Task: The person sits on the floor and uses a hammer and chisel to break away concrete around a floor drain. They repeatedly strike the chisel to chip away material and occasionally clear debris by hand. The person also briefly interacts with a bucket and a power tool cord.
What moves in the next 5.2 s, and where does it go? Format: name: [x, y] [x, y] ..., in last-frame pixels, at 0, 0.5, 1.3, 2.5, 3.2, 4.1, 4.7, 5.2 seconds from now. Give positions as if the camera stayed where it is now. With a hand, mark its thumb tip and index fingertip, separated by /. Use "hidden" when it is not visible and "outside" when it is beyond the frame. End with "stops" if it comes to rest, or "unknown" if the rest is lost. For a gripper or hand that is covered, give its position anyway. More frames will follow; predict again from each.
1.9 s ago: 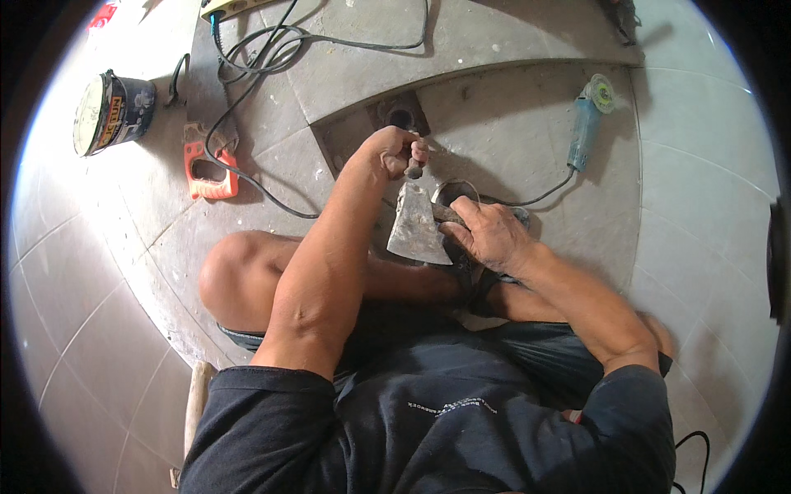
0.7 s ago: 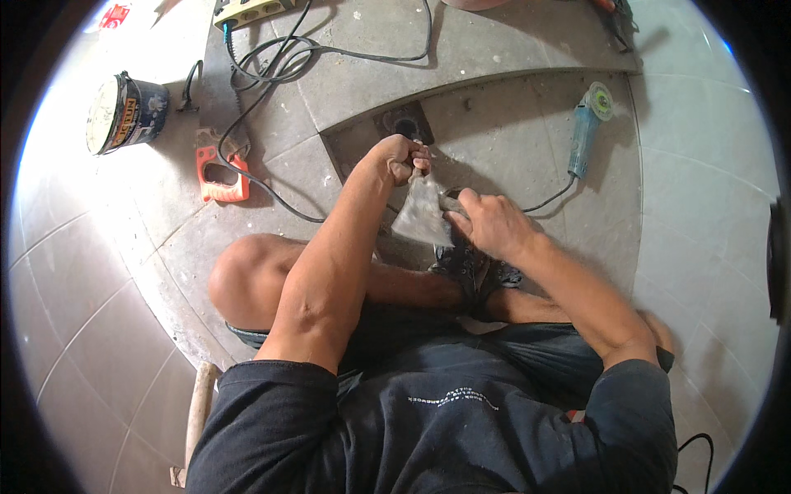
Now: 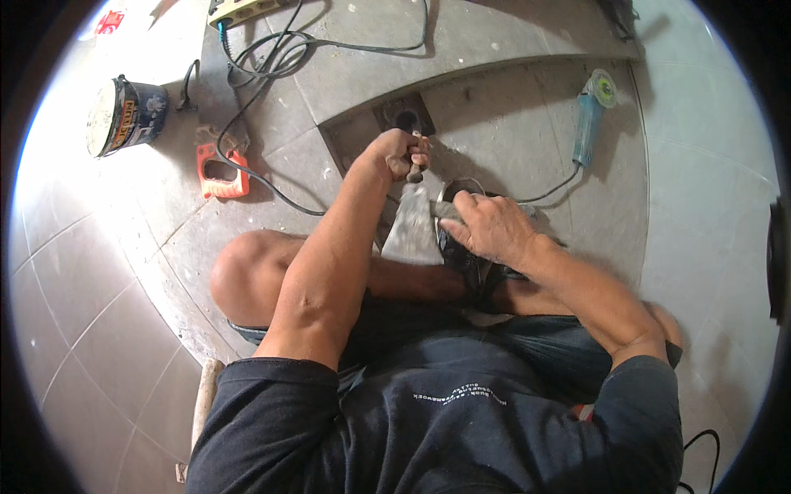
hatchet with wooden handle: [430, 214] [440, 204] [436, 254] [436, 222] [439, 218] [432, 232] [433, 242] [438, 222]

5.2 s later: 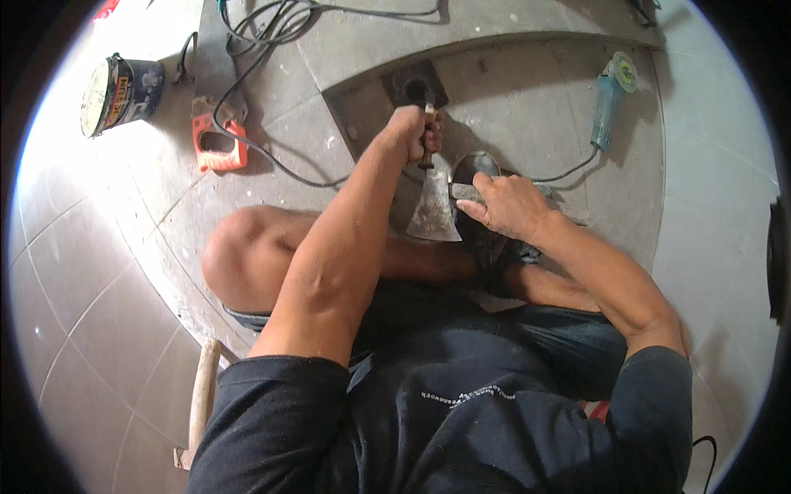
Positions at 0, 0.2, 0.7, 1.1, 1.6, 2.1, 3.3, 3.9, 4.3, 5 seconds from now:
hatchet with wooden handle: [449, 195] [445, 227] [443, 197] [462, 186] [472, 194] [459, 189] [448, 215] [442, 201] [450, 217] [543, 140]
metal chisel: [428, 130] [428, 126] [429, 129] [431, 123] [426, 133] [425, 130] [426, 129] [430, 125] [432, 125] [471, 124]
left hand: [431, 109]/[438, 113] [432, 111]/[439, 114] [433, 114]/[439, 117] [430, 115]/[426, 119] [428, 106]/[435, 124] [427, 106]/[436, 125] [429, 102]/[436, 119] [432, 95]/[438, 112] [429, 101]/[439, 114] [466, 109]/[478, 108]
right hand: [461, 198]/[489, 184] [456, 218]/[483, 197] [458, 203]/[484, 188] [471, 197]/[495, 195] [484, 207]/[508, 202] [472, 201]/[497, 190] [462, 214]/[485, 196] [456, 209]/[481, 191] [463, 225]/[490, 208] [517, 135]/[524, 152]

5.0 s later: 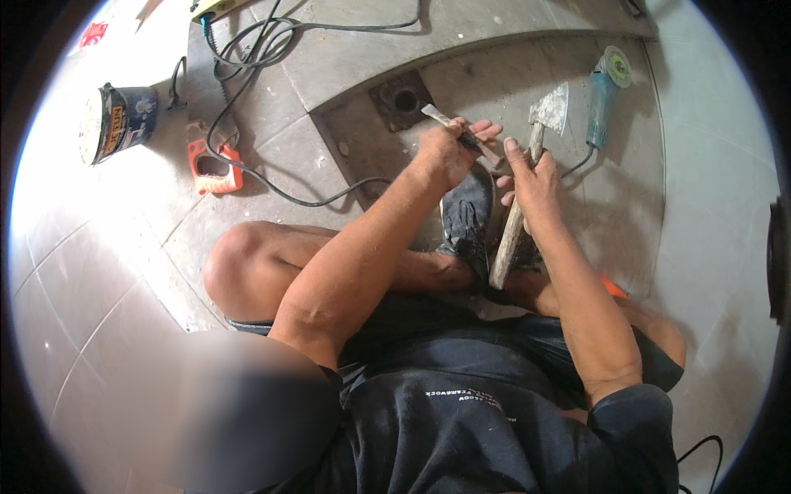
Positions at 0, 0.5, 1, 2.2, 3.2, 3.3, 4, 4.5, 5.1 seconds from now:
hatchet with wooden handle: [534, 148] [546, 108] [536, 87] [509, 94] [529, 98] [530, 94] [504, 81] [523, 101] [518, 94]
metal chisel: [462, 135] [469, 107] [435, 62] [455, 67] [448, 62] [450, 61] [442, 61] [436, 64] [443, 61]
left hand: [457, 120]/[468, 119] [488, 126]/[486, 110] [464, 70]/[451, 77] [478, 77]/[467, 81] [473, 69]/[457, 72] [474, 69]/[459, 72] [467, 67]/[453, 67] [462, 70]/[447, 73] [464, 64]/[448, 75]
right hand: [507, 145]/[516, 161] [510, 120]/[526, 114] [523, 82]/[522, 104] [502, 67]/[502, 89] [528, 71]/[515, 89] [526, 69]/[514, 87] [497, 54]/[501, 80] [516, 68]/[515, 93] [512, 75]/[513, 101]

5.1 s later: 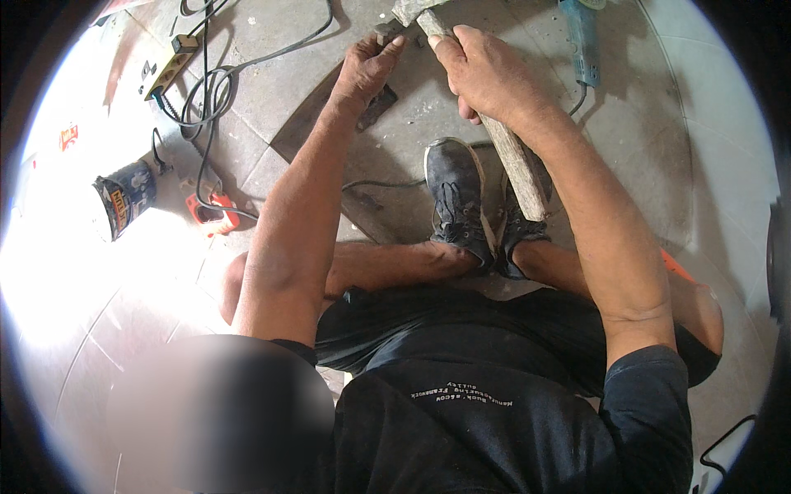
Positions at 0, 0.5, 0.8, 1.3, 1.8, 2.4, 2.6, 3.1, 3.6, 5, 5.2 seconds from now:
hatchet with wooden handle: [454, 57] [452, 45] [446, 34] [445, 46] [506, 54] [498, 65] [463, 57] [511, 64] [465, 44] [462, 43] [480, 60]
metal chisel: [381, 44] [381, 46] [379, 44] [378, 40] [398, 40] [397, 43] [397, 43] [381, 37] [383, 42] [392, 46] [395, 42]
left hand: [403, 40]/[392, 56] [406, 42]/[394, 54] [406, 42]/[397, 48] [404, 39]/[398, 48] [423, 43]/[411, 49] [426, 45]/[409, 49] [429, 44]/[410, 47] [410, 37]/[396, 43] [412, 39]/[399, 46] [417, 45]/[410, 53] [417, 45]/[410, 51]
right hand: [436, 39]/[453, 66] [426, 13]/[441, 37] [422, 9]/[445, 35] [421, 9]/[445, 42] outside outside/[471, 16] [457, 21]/[465, 40] outside/[484, 26] outside/[444, 29] [437, 8]/[450, 29] [439, 12]/[453, 34]

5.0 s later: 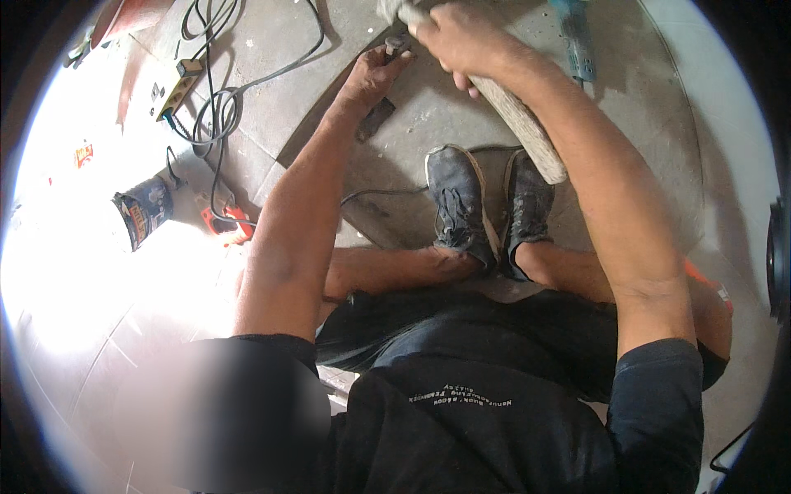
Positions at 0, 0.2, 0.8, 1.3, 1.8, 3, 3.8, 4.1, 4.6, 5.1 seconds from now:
hatchet with wooden handle: [449, 49] [468, 65] [461, 58] [472, 70] [502, 65] [459, 63] [463, 53] [450, 65] [471, 66] [494, 79]
metal chisel: [387, 56] [390, 51] [388, 58] [403, 53] [407, 52] [410, 53] [396, 60] [402, 57] [310, 121] [223, 145]
left hand: [411, 53]/[405, 61] [411, 53]/[406, 59] [413, 59]/[405, 70] [425, 61]/[417, 65] [427, 65]/[411, 60] [433, 63]/[416, 57] [427, 62]/[408, 69] [435, 64]/[411, 63] [333, 73]/[337, 91] [231, 129]/[233, 135]
right hand: [419, 17]/[436, 37] [422, 21]/[439, 42] [433, 14]/[451, 33] [447, 9]/[453, 29] [453, 17]/[463, 32] [449, 37]/[457, 55] [445, 31]/[453, 53] [445, 48]/[456, 67] [460, 71]/[479, 77] [498, 83]/[505, 68]

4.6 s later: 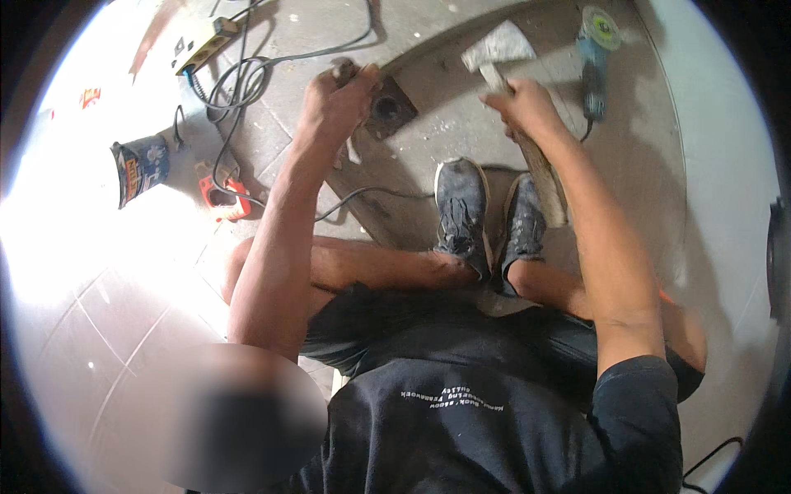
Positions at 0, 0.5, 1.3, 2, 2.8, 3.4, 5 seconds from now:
hatchet with wooden handle: [504, 91] [515, 107] [508, 113] [508, 113] [508, 113] [508, 113] hidden
metal chisel: [345, 109] [242, 115] [255, 118] [268, 140] [285, 124] [282, 126] [263, 120]
left hand: [379, 68]/[376, 86] [256, 100]/[254, 108] [263, 103]/[263, 106] [271, 111]/[272, 110] [285, 98]/[289, 98] [283, 93]/[288, 93] [270, 105]/[262, 105]
right hand: [488, 94]/[502, 102] [515, 111]/[524, 98] [398, 131]/[390, 127] [391, 129]/[384, 103] [402, 131]/[393, 99] [420, 132]/[421, 119] outside

